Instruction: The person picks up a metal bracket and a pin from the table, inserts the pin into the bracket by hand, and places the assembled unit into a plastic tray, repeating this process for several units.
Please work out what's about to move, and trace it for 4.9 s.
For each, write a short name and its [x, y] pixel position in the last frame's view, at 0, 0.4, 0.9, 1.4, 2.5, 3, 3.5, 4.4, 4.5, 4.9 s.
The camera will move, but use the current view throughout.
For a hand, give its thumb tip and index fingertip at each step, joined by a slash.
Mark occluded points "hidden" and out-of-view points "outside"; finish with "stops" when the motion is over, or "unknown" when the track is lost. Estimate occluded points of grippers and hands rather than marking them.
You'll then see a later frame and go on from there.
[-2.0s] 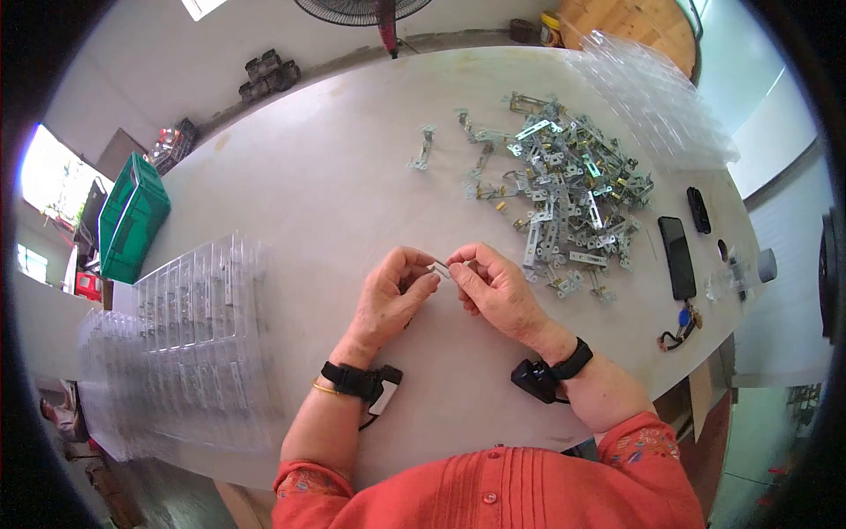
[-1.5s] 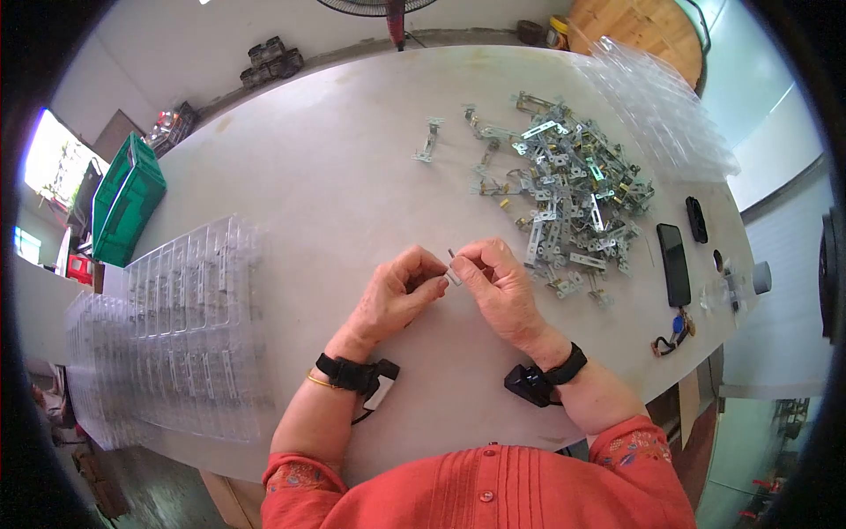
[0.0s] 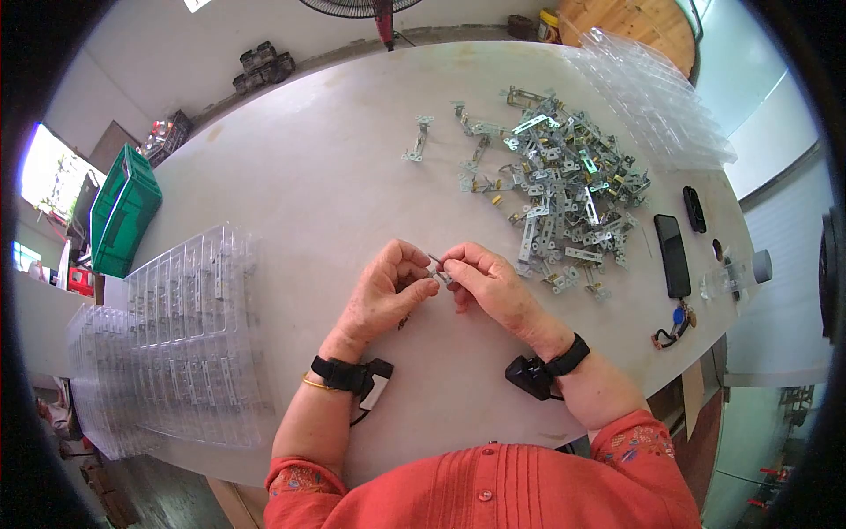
small silver metal bracket: [431, 278] [435, 267] [450, 271] stops
thin metal pin: [435, 261] [465, 232] [466, 230] [470, 229] [470, 227] hidden hidden hidden hidden hidden
left hand: [433, 283]/[424, 265] [428, 274]/[419, 261] [410, 253]/[400, 248] [453, 264]/[428, 264] [456, 278]/[444, 270] [428, 273]/[412, 280] [444, 259]/[437, 265] [477, 319]/[471, 327] [486, 331]/[481, 339] [504, 355]/[500, 361]
right hand: [451, 263]/[441, 269] [467, 242]/[460, 245] [472, 236]/[462, 243] [474, 236]/[466, 241] [476, 234]/[470, 239] [475, 237]/[468, 245] [448, 257]/[441, 265] [571, 201]/[568, 201] [613, 165]/[611, 168] [680, 129]/[685, 126]

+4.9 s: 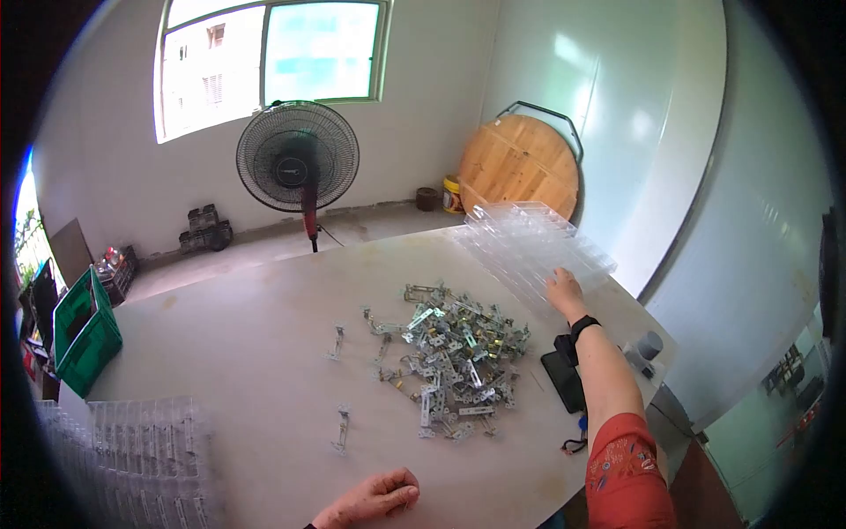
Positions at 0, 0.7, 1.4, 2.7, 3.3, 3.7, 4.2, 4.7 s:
clear plastic compartment tray: [535, 246] [525, 201] [179, 401] [141, 465] [147, 468] stops
right hand: [549, 276]/[554, 270] [572, 237]/[569, 246] outside outside outside outside outside outside

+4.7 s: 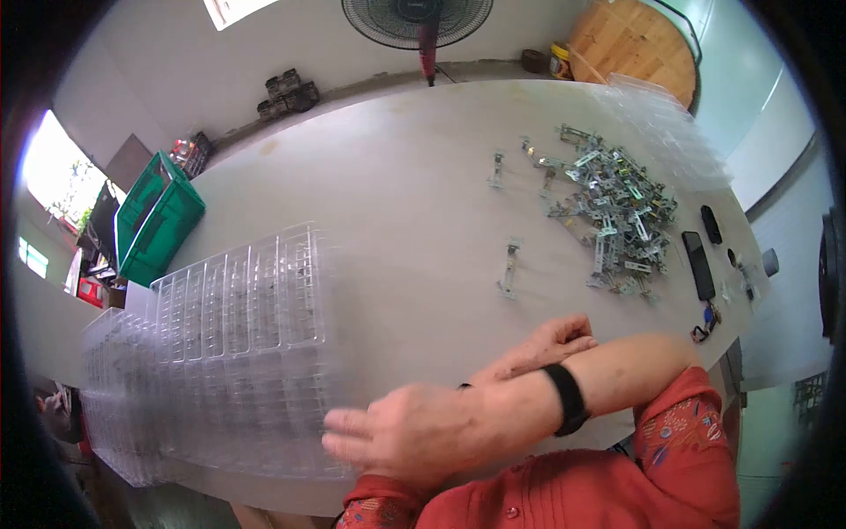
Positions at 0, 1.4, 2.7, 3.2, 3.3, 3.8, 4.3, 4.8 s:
small silver metal bracket: [509, 267] [514, 263] [509, 280] [504, 277] [500, 278] [487, 276] [282, 256] [153, 393]
right hand: [387, 454]/[346, 436] [555, 287]/[550, 286] [564, 282]/[556, 283] [565, 282]/[557, 282] [564, 282]/[557, 283] [561, 284]/[555, 282] [561, 278]/[558, 279] [559, 277]/[558, 278]

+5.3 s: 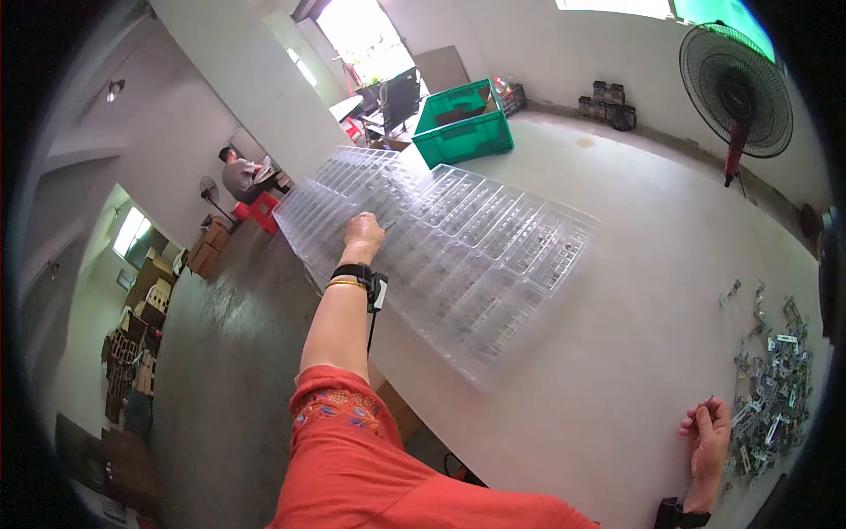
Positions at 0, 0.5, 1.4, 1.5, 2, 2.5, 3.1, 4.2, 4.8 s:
thin metal pin: [709, 402] [709, 401] [710, 404] [710, 403] hidden hidden hidden hidden [661, 424]
left hand: [377, 230]/[371, 225] [372, 230]/[369, 228] [528, 205]/[516, 198] [614, 277]/[601, 267] [700, 510]/[715, 488] outside/[671, 528] outside [738, 411]/[735, 409] [721, 323]/[713, 314]
right hand: [704, 405]/[702, 404] [704, 406]/[704, 405] [706, 404]/[704, 407] [707, 404]/[704, 406] [709, 397]/[709, 394] [678, 390]/[678, 387] [644, 376]/[644, 372] [681, 422]/[678, 424] [663, 436]/[658, 434]

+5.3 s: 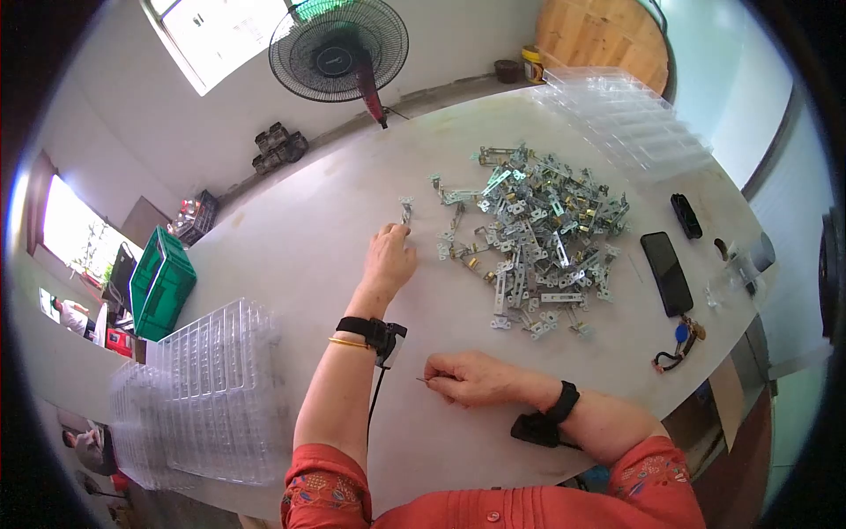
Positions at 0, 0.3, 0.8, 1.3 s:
small silver metal bracket: [406, 218] [394, 267] [406, 316] [406, 314]
left hand: [406, 248]/[406, 229] [400, 286]/[396, 275] [410, 310]/[390, 321] [399, 314]/[394, 323]

